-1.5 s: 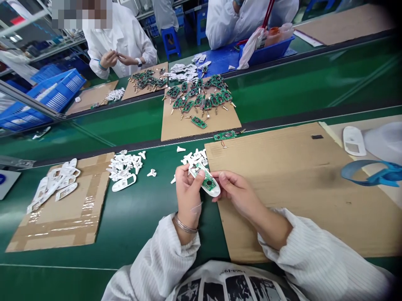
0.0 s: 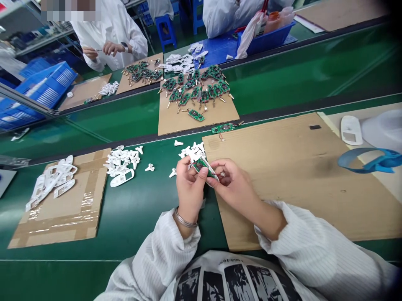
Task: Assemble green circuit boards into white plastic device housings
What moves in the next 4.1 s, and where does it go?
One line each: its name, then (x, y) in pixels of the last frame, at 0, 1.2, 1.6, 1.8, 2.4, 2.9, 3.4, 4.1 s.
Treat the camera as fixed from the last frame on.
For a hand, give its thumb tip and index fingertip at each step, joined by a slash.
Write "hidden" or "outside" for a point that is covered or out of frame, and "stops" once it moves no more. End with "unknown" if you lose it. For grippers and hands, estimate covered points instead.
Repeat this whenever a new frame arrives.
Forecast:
white housing with green circuit board: (205, 169) (162, 174) (169, 173) (172, 172) (179, 176) (184, 182) (186, 183) (190, 185)
left hand: (206, 168)/(194, 159) (164, 174)/(162, 153) (168, 170)/(167, 158) (171, 169)/(171, 159) (176, 173)/(180, 160) (185, 177)/(188, 163) (186, 178)/(189, 165) (190, 180)/(196, 180)

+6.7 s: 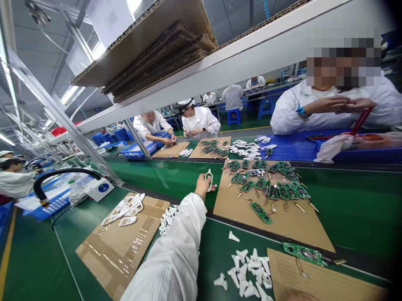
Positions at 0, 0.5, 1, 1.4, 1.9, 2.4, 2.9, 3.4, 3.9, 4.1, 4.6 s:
white housing with green circuit board: (209, 181) (214, 198) (223, 202) (233, 207) (238, 207) (238, 207) (239, 207) (245, 206) (255, 211) (260, 212) (270, 225)
left hand: (213, 175)/(212, 175) (219, 190)/(216, 188) (228, 196)/(225, 191) (239, 203)/(237, 197) (236, 210)/(239, 192) (238, 211)/(241, 190) (235, 207)/(239, 190) (239, 210)/(246, 193) (244, 219)/(253, 199) (245, 224)/(258, 204) (249, 236)/(264, 214)

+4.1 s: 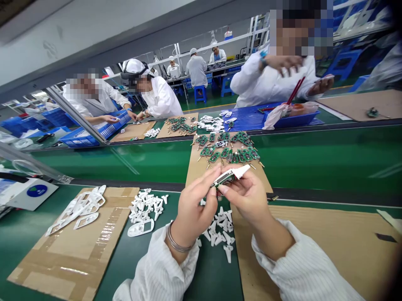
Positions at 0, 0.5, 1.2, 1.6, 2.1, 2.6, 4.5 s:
white housing with green circuit board: (227, 176) (236, 186) (232, 178) (212, 172) (213, 174) (214, 174) (143, 169)
left hand: (214, 191)/(225, 169) (218, 201)/(232, 177) (216, 186)/(229, 172) (206, 173)/(210, 164) (215, 180)/(213, 165) (215, 182)/(214, 166) (219, 173)/(228, 167)
right hand: (218, 186)/(223, 171) (225, 195)/(231, 184) (216, 185)/(229, 172) (215, 179)/(214, 167) (213, 182)/(214, 173) (214, 186)/(216, 173) unknown

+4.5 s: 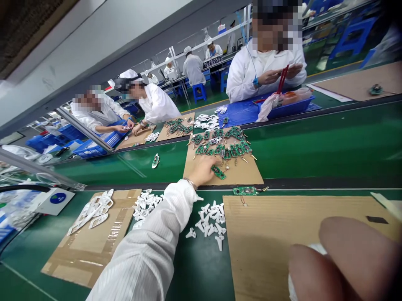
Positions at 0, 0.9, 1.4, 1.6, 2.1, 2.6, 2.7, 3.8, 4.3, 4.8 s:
green circuit board with display: (219, 172) (219, 170) (202, 226) (218, 235) (220, 239) (227, 245) (228, 246) (228, 248) (209, 228) (212, 238)
left hand: (211, 170)/(220, 163) (218, 174)/(222, 166) (203, 218)/(212, 214) (210, 227)/(216, 222) (217, 244)/(215, 220) (224, 249)/(230, 231) (225, 250)/(231, 231) (237, 265)/(229, 236) (207, 224)/(205, 215) (215, 232)/(209, 219)

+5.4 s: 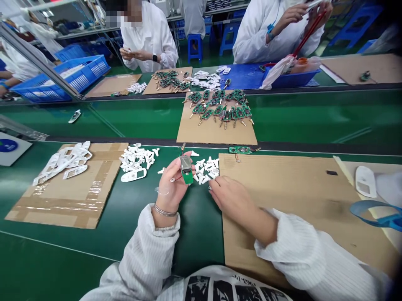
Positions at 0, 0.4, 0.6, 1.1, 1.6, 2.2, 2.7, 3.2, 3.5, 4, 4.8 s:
green circuit board with display: (187, 169) (215, 187) (223, 189) (216, 190) (220, 190) (219, 189) (213, 190) (215, 184) (218, 183) (228, 200) (229, 199)
white plastic housing shell: (134, 175) (134, 175) (134, 175) (134, 175) (134, 175) (134, 175) (134, 175) (135, 176) (132, 174) (215, 194) (229, 203)
small white plastic tip: hidden (241, 172) (240, 182) (232, 184) (232, 186) (233, 187) (229, 188) (230, 182) (234, 182) (245, 196) (243, 191)
left hand: (182, 159)/(190, 153) (215, 184)/(220, 177) (224, 193)/(228, 182) (224, 193)/(225, 180) (224, 193)/(229, 184) (231, 197)/(226, 178) (182, 182)/(178, 163) (127, 173)/(122, 173) (136, 177)/(134, 174) (217, 178)/(229, 181) (232, 199)/(234, 195)
right hand: (212, 191)/(212, 192) (240, 177)/(241, 167) (241, 183)/(241, 178) (235, 182)/(231, 182) (232, 186)/(229, 185) (229, 189)/(221, 182) (226, 192)/(218, 185) (226, 186)/(219, 179) (231, 185)/(223, 177) (244, 195)/(233, 189) (242, 196)/(225, 190)

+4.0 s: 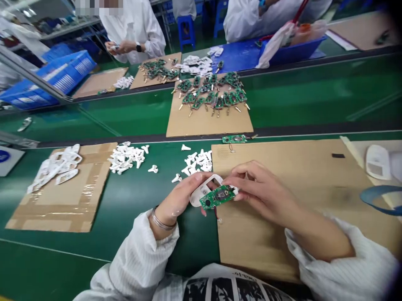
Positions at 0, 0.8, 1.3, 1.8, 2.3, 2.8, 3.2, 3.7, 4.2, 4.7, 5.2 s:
green circuit board with display: (217, 196) (219, 195) (212, 202) (210, 191) (208, 183) (215, 183) (216, 183) (217, 182) (220, 182) (221, 178) (222, 178)
white plastic housing shell: (205, 190) (221, 198) (216, 202) (223, 218) (209, 185) (216, 184) (218, 186) (218, 185) (221, 185) (222, 180) (223, 179)
small white plastic tip: (236, 191) (235, 185) (229, 204) (233, 222) (202, 166) (207, 167) stops
left hand: (204, 174)/(219, 175) (223, 195)/(226, 190) (225, 210)/(225, 198) (226, 223)/(229, 211) (201, 165)/(200, 171) (208, 168)/(206, 173) (208, 169)/(207, 173) (221, 177)/(205, 170) (225, 180)/(209, 171) (220, 175)/(207, 170) (221, 176)/(208, 172)
right hand: (235, 190)/(222, 184) (234, 191)/(215, 185) (225, 206)/(224, 195) (229, 218)/(231, 219) (215, 198)/(216, 189) (213, 195)/(220, 193) (214, 193)/(221, 191) (221, 187)/(222, 191) (226, 186)/(227, 194) (220, 188)/(219, 182) (220, 187)/(221, 183)

